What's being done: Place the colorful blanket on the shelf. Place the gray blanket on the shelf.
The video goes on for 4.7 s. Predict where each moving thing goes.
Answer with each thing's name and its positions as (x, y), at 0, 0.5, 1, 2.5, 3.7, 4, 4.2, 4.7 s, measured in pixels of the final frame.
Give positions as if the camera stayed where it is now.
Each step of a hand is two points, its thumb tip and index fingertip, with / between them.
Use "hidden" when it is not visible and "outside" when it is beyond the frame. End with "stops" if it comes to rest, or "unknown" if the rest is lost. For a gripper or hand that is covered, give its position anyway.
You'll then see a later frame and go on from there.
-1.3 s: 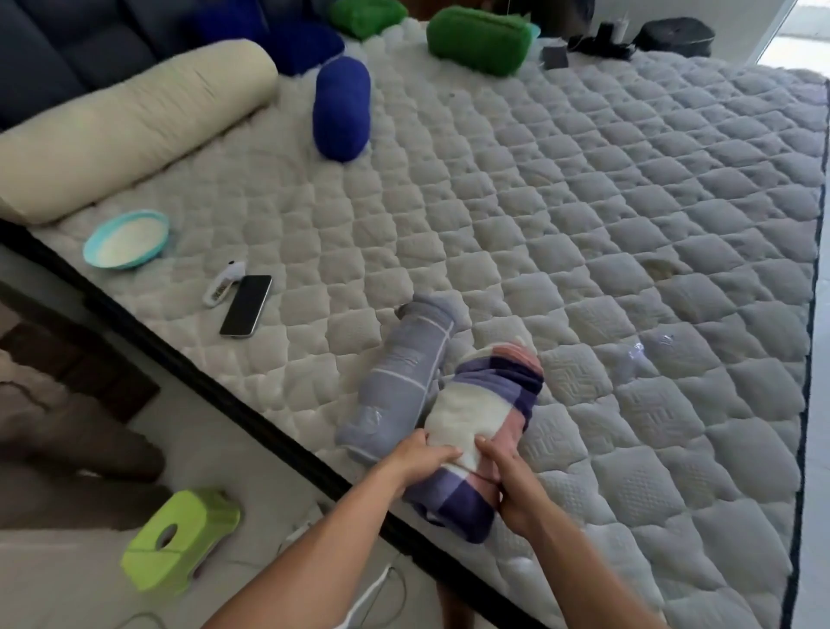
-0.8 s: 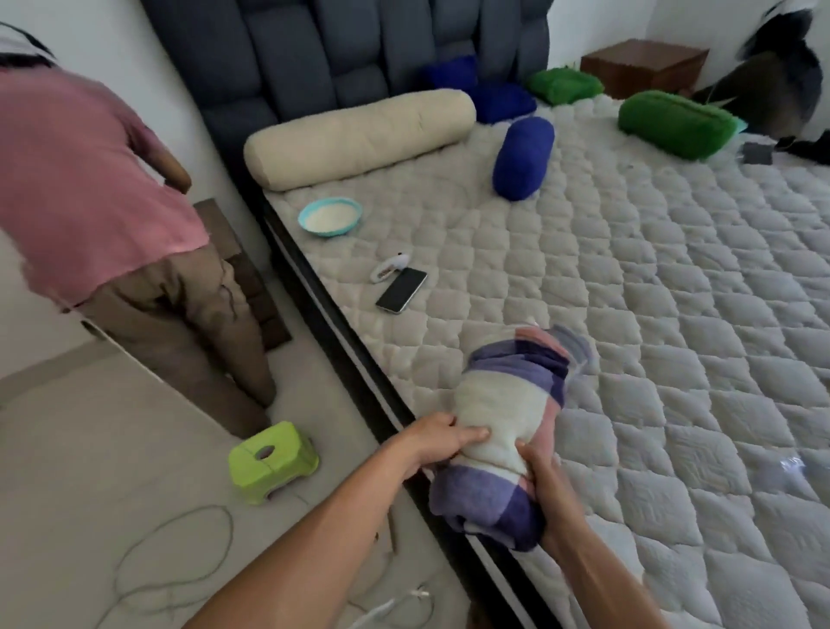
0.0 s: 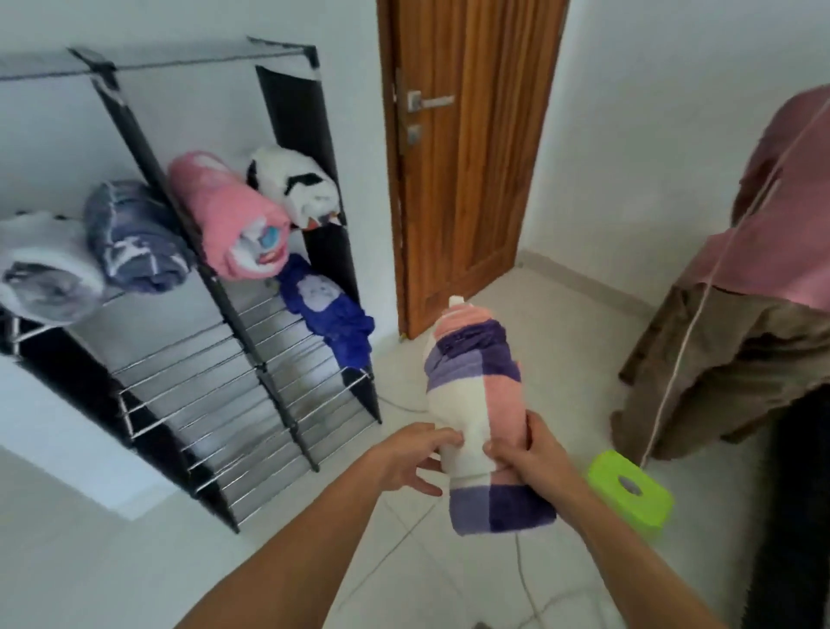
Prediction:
rolled purple, pink and white checkered blanket: (481, 418) (341, 370) (299, 323) (279, 321) stops
left hand: (464, 442)/(459, 439) (329, 383)/(332, 389) (297, 338)/(294, 333) (539, 414)/(536, 419) outside outside outside outside
right hand: (483, 447)/(503, 412) (338, 371)/(353, 350) (303, 324)/(312, 305) (593, 460)/(590, 458) outside outside outside outside

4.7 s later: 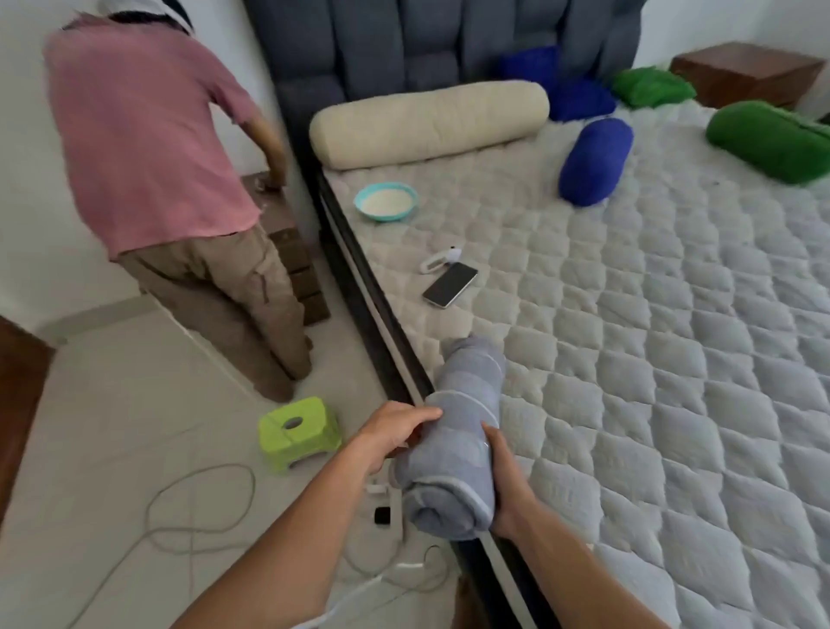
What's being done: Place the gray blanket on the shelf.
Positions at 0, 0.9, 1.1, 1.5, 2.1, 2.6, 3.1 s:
rolled gray blanket with white lines: (459, 436) outside outside outside outside outside outside
left hand: (443, 413)/(438, 426) outside outside outside outside outside outside
right hand: (479, 422)/(449, 442) outside outside outside outside outside outside

